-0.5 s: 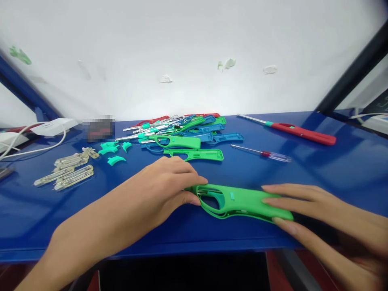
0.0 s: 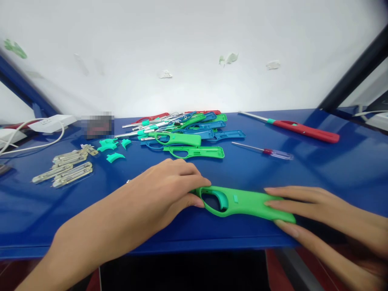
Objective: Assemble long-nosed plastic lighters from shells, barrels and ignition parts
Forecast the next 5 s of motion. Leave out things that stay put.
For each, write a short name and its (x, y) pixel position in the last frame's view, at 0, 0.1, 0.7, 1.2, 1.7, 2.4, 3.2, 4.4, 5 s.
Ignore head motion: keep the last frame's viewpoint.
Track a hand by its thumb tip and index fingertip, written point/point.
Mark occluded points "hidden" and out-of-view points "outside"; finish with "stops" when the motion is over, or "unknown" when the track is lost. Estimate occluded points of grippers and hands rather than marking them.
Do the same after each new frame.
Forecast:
left hand: (204, 199)/(214, 196) (205, 199)/(214, 198) (205, 199)/(211, 199) (192, 196)/(208, 195) (188, 194)/(210, 192) (203, 200)/(207, 201) (208, 205)/(211, 197) (211, 199)/(211, 197) (204, 202)/(212, 197)
right hand: (284, 225)/(266, 207) (283, 225)/(266, 206) (283, 227)/(266, 208) (284, 226)/(267, 211) (279, 236)/(267, 207) (279, 223)/(266, 217) (277, 221)/(256, 200) (272, 218)/(249, 190) (267, 216)/(248, 189)

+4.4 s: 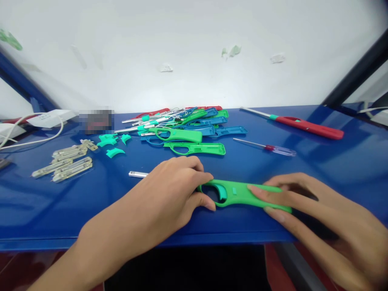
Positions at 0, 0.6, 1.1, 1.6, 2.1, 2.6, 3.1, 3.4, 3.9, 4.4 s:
green lighter shell half: (241, 193) (242, 193) (239, 184) (240, 184) (240, 185) (241, 185) (240, 186) (241, 193) stops
green lighter body with metal barrel: (221, 194) (221, 194) (222, 188) (223, 187) (223, 186) (223, 185) (222, 186) (222, 193) (219, 194) (219, 195)
left hand: (212, 195)/(212, 193) (205, 197)/(212, 192) (202, 189)/(214, 180) (186, 187)/(209, 180) (188, 186)/(210, 177) (189, 182)/(207, 178) (190, 191)/(214, 180) (208, 202)/(217, 191) (209, 199)/(214, 186) (208, 197)/(217, 189)
right hand: (273, 214)/(250, 186) (268, 212)/(249, 184) (271, 198)/(247, 183) (263, 198)/(245, 180) (265, 200)/(246, 181) (264, 200)/(254, 182) (263, 199)/(257, 186) (269, 208)/(258, 191) (266, 209)/(260, 191) (261, 207)/(253, 188)

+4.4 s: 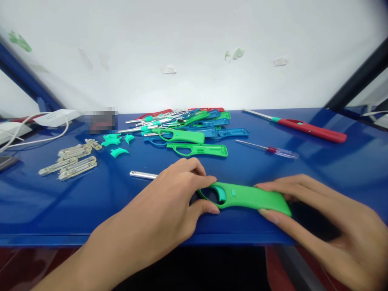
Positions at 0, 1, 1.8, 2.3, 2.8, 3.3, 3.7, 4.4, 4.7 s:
green lighter shell half: (241, 196) (245, 200) (245, 203) (244, 205) (240, 208) (238, 209) (237, 208) (237, 208) (238, 205)
green lighter body with metal barrel: (221, 196) (225, 192) (226, 205) (230, 208) (226, 210) stops
left hand: (210, 198)/(219, 190) (207, 187)/(216, 194) (212, 204)/(228, 200) (222, 205)/(227, 194) (205, 203)/(222, 198) (202, 204)/(222, 199) (204, 204)/(222, 198) (196, 200)/(224, 196) (205, 200)/(226, 193)
right hand: (263, 209)/(255, 190) (269, 212)/(265, 194) (271, 221)/(261, 207) (268, 222)/(256, 209) (273, 237)/(260, 213) (281, 241)/(259, 212) (281, 241)/(262, 214) (283, 229)/(260, 212) (284, 222)/(258, 205)

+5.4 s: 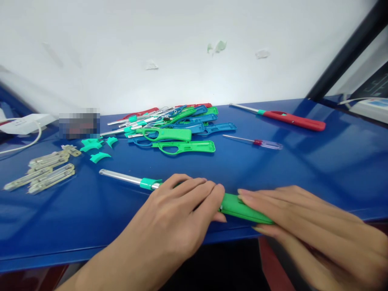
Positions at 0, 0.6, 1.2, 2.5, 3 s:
green lighter shell half: (230, 203) (225, 198) (217, 199) (233, 201) (233, 207)
green lighter body with metal barrel: (224, 208) (212, 201) (211, 205) (211, 199) (212, 207)
left hand: (225, 202)/(221, 200) (207, 202)/(216, 182) (200, 192)/(209, 195) (160, 195)/(173, 187) (174, 210)/(182, 204)
right hand: (268, 215)/(247, 207) (259, 212)/(240, 201) (240, 205)/(217, 198) (240, 198)/(225, 191) (240, 204)/(226, 199)

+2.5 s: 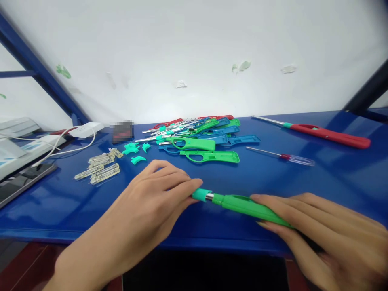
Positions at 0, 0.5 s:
left hand: (196, 196)/(206, 191) (211, 209)/(214, 207)
right hand: (269, 210)/(254, 200) (270, 215)/(255, 208)

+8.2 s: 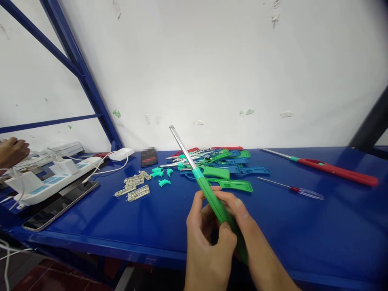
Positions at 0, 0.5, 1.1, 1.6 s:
green lighter shell half: (223, 213) (228, 216) (225, 214) (233, 214)
green lighter body with metal barrel: (212, 200) (217, 200) (214, 200) (222, 198)
left hand: (236, 217)/(217, 190) (233, 214)/(226, 192) (235, 217)/(217, 190) (234, 210)/(219, 188)
right hand: (224, 234)/(218, 198) (232, 198)/(211, 194) (223, 201)/(209, 195) (234, 190)/(210, 194)

